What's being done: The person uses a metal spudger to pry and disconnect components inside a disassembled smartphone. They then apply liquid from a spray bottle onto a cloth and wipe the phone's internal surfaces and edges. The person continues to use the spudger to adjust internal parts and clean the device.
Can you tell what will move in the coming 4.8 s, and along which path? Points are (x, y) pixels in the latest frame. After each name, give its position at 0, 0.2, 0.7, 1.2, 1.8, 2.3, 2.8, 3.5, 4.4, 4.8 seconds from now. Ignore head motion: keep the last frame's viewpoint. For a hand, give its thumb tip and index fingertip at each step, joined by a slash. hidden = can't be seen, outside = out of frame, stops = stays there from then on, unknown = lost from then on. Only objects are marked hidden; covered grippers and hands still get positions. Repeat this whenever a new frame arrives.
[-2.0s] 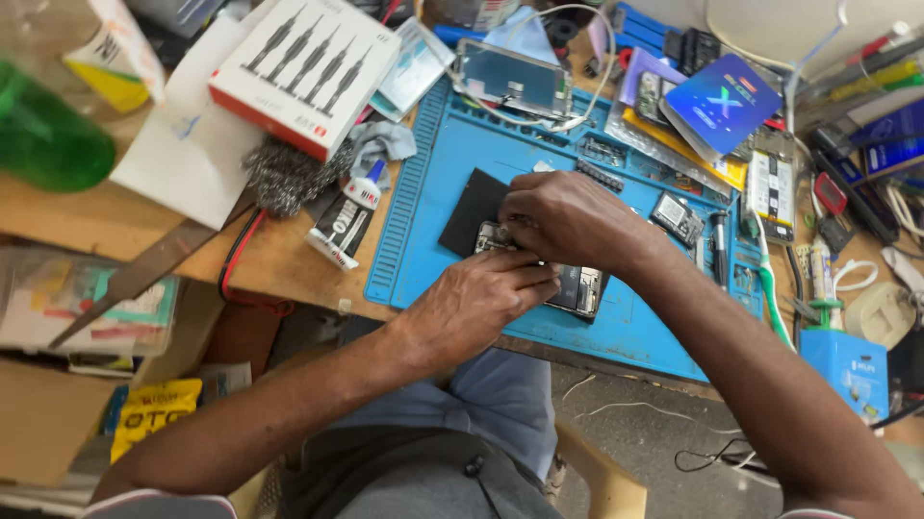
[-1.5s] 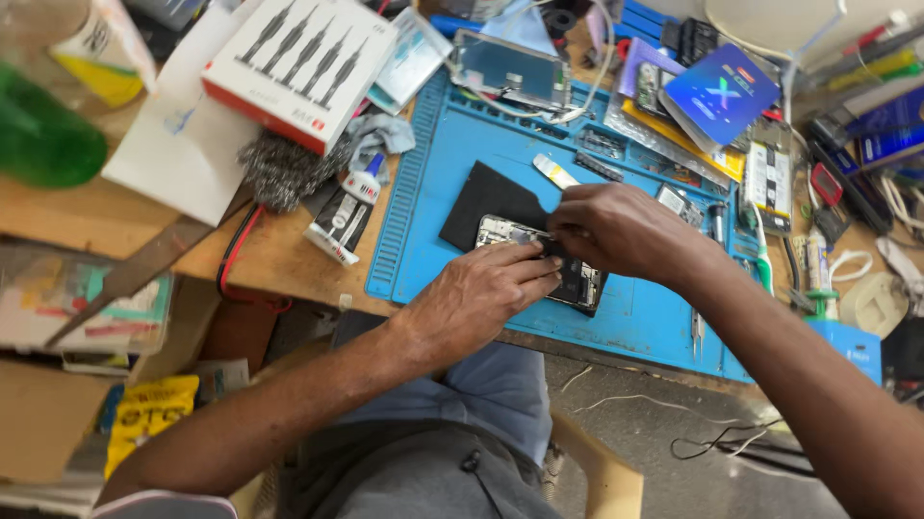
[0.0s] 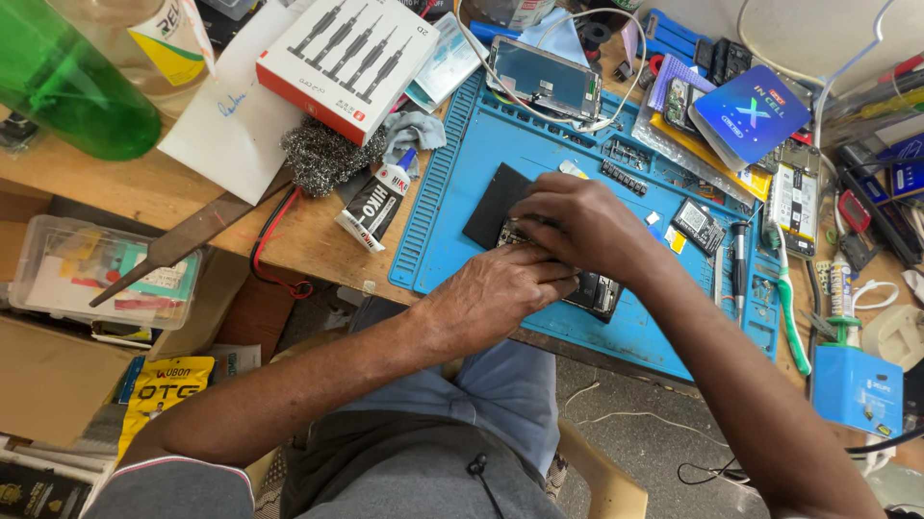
small crumpled cleaning cloth: hidden (527, 189) (657, 284) (640, 284) (598, 309) (600, 305) (669, 305) (606, 285) (601, 282) (600, 269)
left hand: (539, 301)/(569, 281) (549, 304)/(579, 280) (519, 219)/(514, 212) (511, 221)/(508, 219) (509, 191)/(498, 187) (523, 216)/(514, 215) (537, 262)/(560, 217) (539, 303)/(575, 255) (534, 301)/(568, 253) (530, 301)/(556, 257)
right hand: (527, 224)/(520, 212) (542, 191)/(540, 179) (658, 286)/(666, 279) (646, 289)/(656, 279) (600, 315)/(608, 305) (601, 312)/(612, 303) (666, 311)/(678, 299) (607, 289)/(610, 282) (598, 266)/(609, 266) (600, 252)/(613, 262)

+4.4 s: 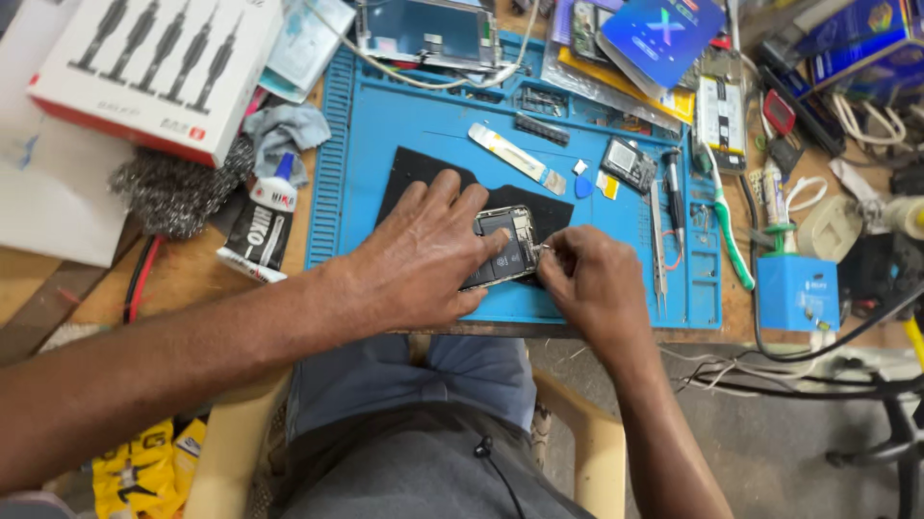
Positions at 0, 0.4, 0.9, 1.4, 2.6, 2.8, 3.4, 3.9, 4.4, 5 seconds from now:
small crumpled cleaning cloth: (541, 251) (538, 236) (534, 216) (530, 197) (534, 206) (562, 205) (577, 209) stops
left hand: (474, 292)/(498, 233) (470, 293)/(487, 240) (469, 293)/(489, 240) (464, 289)/(493, 241) (470, 298)/(495, 244) (470, 301)/(497, 242) (473, 301)/(500, 235) (469, 297)/(497, 231) (469, 300)/(497, 231) (483, 296)/(523, 216)
right hand: (535, 234)/(547, 231) (534, 219)/(551, 225) (534, 226)/(542, 219) (532, 212)/(536, 202) (544, 219)/(547, 205) (568, 210)/(571, 200) (550, 256)/(530, 223) (548, 262)/(531, 217) (550, 266)/(532, 224) (589, 233)/(583, 207)

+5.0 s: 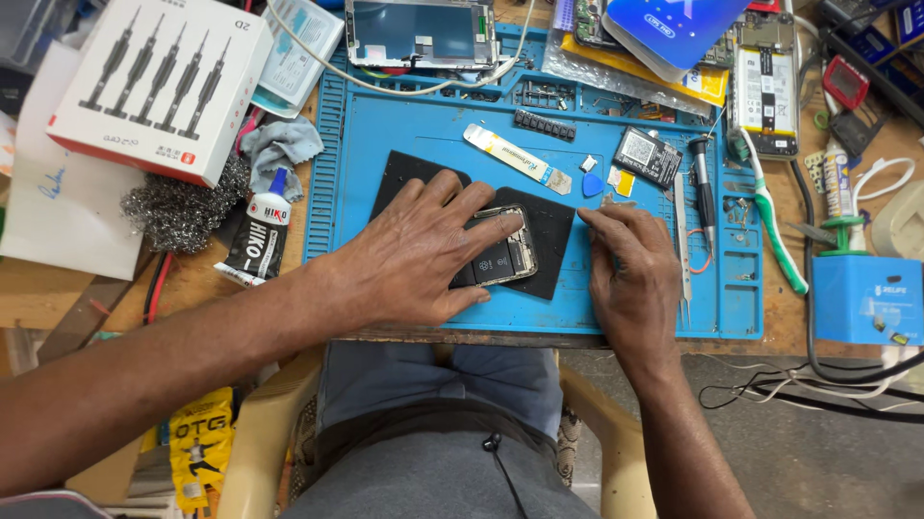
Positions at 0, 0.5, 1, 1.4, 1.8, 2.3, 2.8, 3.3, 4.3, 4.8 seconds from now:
opened smartphone: (476, 251) (482, 251) (483, 252) (475, 243) (463, 246) (464, 251) (454, 262) (463, 247) stops
small crumpled cleaning cloth: (612, 202) (612, 202) (598, 225) (601, 220) (516, 210) (531, 236) (586, 255) (552, 259) (536, 255) (519, 232)
left hand: (476, 303)/(514, 219) (482, 297)/(516, 221) (485, 296)/(515, 221) (483, 283)/(492, 209) (483, 285)/(492, 215) (485, 286)/(481, 224) (467, 224)/(480, 170) (440, 291)/(441, 194) (442, 291)/(485, 263) (444, 288)/(486, 263)
right hand: (593, 234)/(585, 206) (598, 238)/(589, 212) (601, 236)/(602, 206) (605, 236)/(609, 217) (519, 221)/(524, 211) (527, 241)/(535, 236) (605, 268)/(600, 250) (563, 265)/(562, 245) (532, 260)/(534, 251) (516, 244)/(521, 236)

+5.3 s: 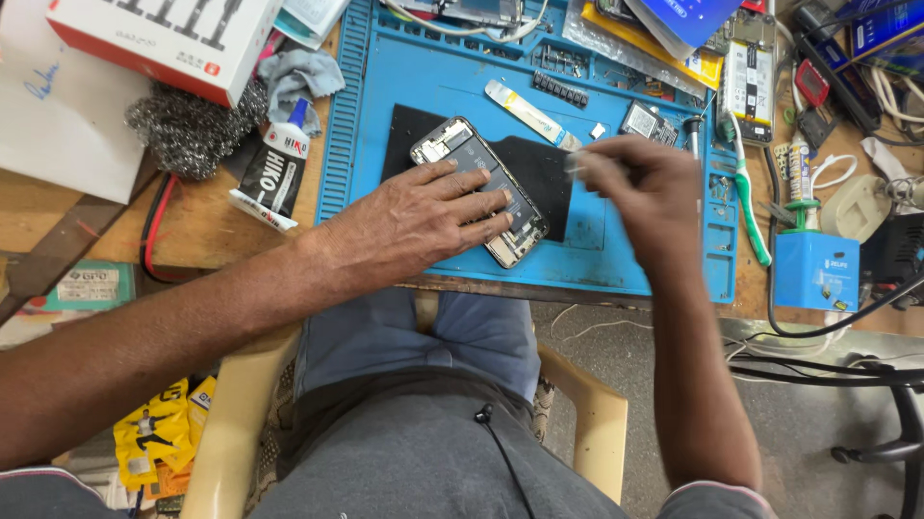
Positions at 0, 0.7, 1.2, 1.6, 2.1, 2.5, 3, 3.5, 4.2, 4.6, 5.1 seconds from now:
opened smartphone: (479, 193) (483, 191) (479, 190) (479, 189) (476, 192) (477, 189) (474, 190) (477, 191) (479, 193) (477, 199) (305, 268)
small crumpled cleaning cloth: (576, 164) (541, 217) (524, 183) (501, 149) hidden hidden hidden hidden hidden (525, 103) (439, 61)
left hand: (460, 234)/(505, 211) (467, 240)/(519, 217) (474, 238)/(516, 214) (476, 235)/(513, 216) (475, 237)/(508, 218) (479, 236)/(510, 220) (472, 239)/(509, 222) (475, 236)/(508, 220) (473, 233)/(517, 213) (465, 237)/(521, 212) (263, 153)/(241, 79)
right hand: (581, 168)/(580, 153) (552, 220)/(552, 209) (519, 176)/(521, 169) (508, 155)/(511, 149) (499, 144)/(505, 134) (484, 124)/(492, 116) (488, 126)/(491, 119) (478, 120)/(491, 116) (473, 124)/(458, 110) (528, 106)/(522, 97) (464, 87)/(439, 51)

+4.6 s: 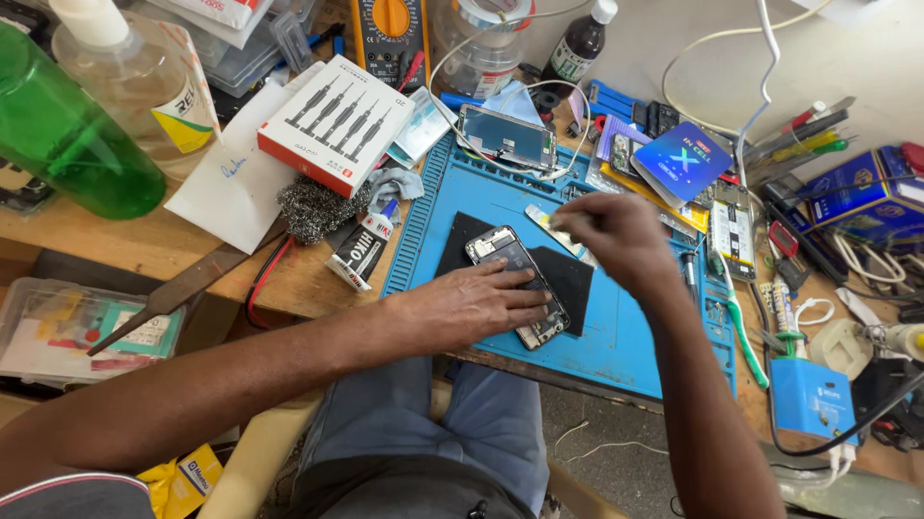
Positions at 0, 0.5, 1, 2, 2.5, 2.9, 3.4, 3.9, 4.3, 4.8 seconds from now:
opened smartphone: (517, 287) (455, 281) (455, 281) (455, 281) (455, 281) (524, 269) (528, 267) (522, 263) (518, 261) (514, 261)
small crumpled cleaning cloth: (556, 223) (502, 188) outside outside (5, 54) (587, 266) (571, 312) (556, 297) (552, 285) hidden
left hand: (499, 320)/(549, 305) (396, 227)/(404, 183) (163, 65)/outside (58, 22)/outside (76, 75)/outside (498, 357)/(533, 308) (511, 345)/(543, 310) (512, 343)/(546, 308) (514, 328)/(543, 305) (519, 332)/(541, 308)
right hand: (559, 226)/(554, 219) (518, 206)/(502, 182) (203, 2)/outside outside (85, 89)/(66, 55) (590, 273)/(586, 256) (567, 313)/(569, 303) (558, 296)/(563, 292) (555, 289)/(558, 282) (538, 261)/(544, 257)

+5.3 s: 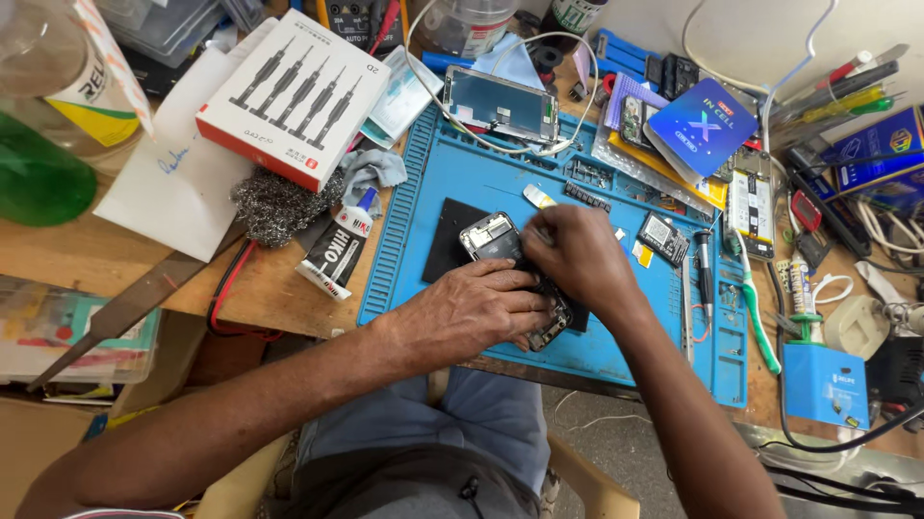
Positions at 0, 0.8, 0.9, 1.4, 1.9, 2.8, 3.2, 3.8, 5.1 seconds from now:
opened smartphone: (515, 281) (511, 286) (512, 286) (513, 287) (552, 286) (551, 281) (548, 281) (542, 282) (563, 285)
small crumpled cleaning cloth: hidden hidden hidden (545, 183) (575, 294) (567, 307) (565, 306) (564, 303) (582, 288)
left hand: (517, 334)/(548, 316) (522, 351)/(548, 319) (522, 353)/(548, 317) (519, 332)/(541, 288) (471, 254)/(495, 221) (487, 214)/(477, 211) (483, 214)/(475, 213) (487, 217)/(475, 211) (430, 261)/(462, 237)
right hand: (531, 241)/(536, 237) (511, 214)/(505, 207) (508, 218)/(499, 209) (543, 190)/(546, 181) (577, 297)/(580, 285) (567, 309)/(567, 295) (565, 312)/(565, 298) (567, 308)/(567, 295) (585, 294)/(587, 276)

